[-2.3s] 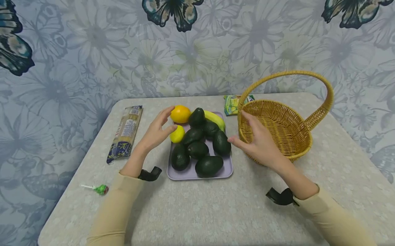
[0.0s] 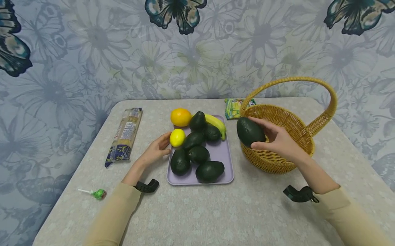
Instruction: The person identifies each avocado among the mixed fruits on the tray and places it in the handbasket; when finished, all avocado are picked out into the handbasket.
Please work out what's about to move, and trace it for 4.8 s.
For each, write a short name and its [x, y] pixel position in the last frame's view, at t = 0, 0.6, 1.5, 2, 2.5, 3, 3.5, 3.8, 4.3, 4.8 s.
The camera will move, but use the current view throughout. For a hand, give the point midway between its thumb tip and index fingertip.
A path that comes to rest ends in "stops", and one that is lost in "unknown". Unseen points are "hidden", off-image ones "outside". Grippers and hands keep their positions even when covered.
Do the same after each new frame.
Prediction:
dark green avocado: [251, 133] [269, 150] [268, 153] stops
dark green avocado: [210, 172] [210, 172] [210, 172] [210, 172] [210, 172] [210, 172] [214, 169] [227, 153] [258, 133] [260, 134]
right hand: [245, 132] [262, 148] [261, 144] [226, 151] [206, 165] [206, 169] [209, 166] [224, 151] [255, 130] [255, 131]

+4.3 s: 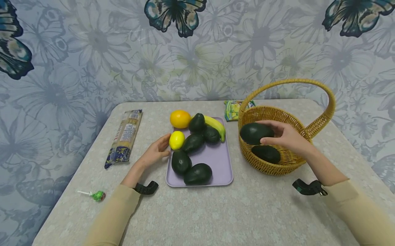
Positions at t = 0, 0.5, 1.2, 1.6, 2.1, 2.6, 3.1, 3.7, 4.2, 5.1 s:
dark green avocado: [198, 174] [198, 174] [198, 174] [198, 174] [198, 174] [198, 174] [198, 174] [198, 174] [199, 174] [234, 135]
right hand: [253, 132] [253, 133] [250, 138] [250, 137] [256, 126] [223, 142] [195, 163] [194, 170] [193, 173] [231, 132]

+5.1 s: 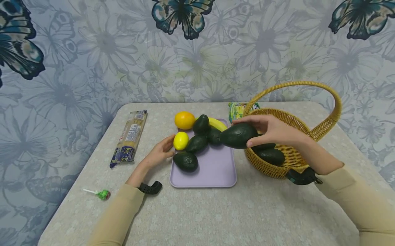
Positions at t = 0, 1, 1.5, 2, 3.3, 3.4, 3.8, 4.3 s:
dark green avocado: [239, 136] [297, 147] [294, 155] [291, 157] stops
right hand: [236, 133] [291, 142] [290, 150] [288, 153] [213, 139] [202, 141] [184, 153] [182, 163]

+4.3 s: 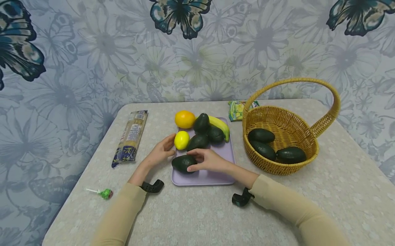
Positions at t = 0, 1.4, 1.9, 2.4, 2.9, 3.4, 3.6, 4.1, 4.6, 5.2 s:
dark green avocado: [185, 164] [221, 152] [272, 132] [288, 136] [283, 139] [278, 141] stops
right hand: [183, 161] [221, 149] [273, 129] [284, 132] [278, 135] [272, 138] [273, 138] [273, 126] [214, 128] [211, 130]

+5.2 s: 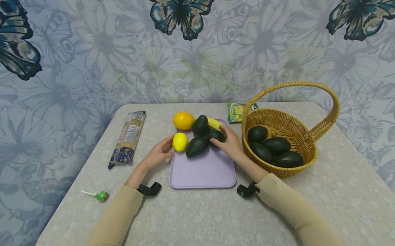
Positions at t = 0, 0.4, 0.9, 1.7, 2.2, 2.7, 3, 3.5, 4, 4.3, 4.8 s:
dark green avocado: [215, 137] [215, 137] [215, 140] [264, 118] [282, 122] [277, 125] [276, 127] [274, 131] stops
right hand: [210, 132] [209, 135] [209, 138] [263, 119] [279, 119] [274, 122] [272, 125] [272, 127] [279, 121] [231, 133] [197, 149]

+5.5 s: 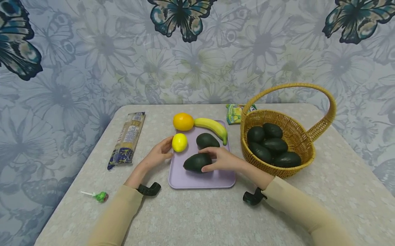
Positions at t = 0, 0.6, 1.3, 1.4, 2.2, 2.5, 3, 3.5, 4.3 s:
dark green avocado: [198, 163] [241, 139] [290, 130] [292, 132] [291, 139] stops
dark green avocado: [208, 142] [208, 142] [208, 142] [208, 142] [208, 142] [208, 142] [208, 142] [201, 153] [204, 166]
right hand: [195, 160] [241, 136] [287, 129] [289, 131] [287, 130] [256, 122] [195, 143] [192, 151] [196, 165]

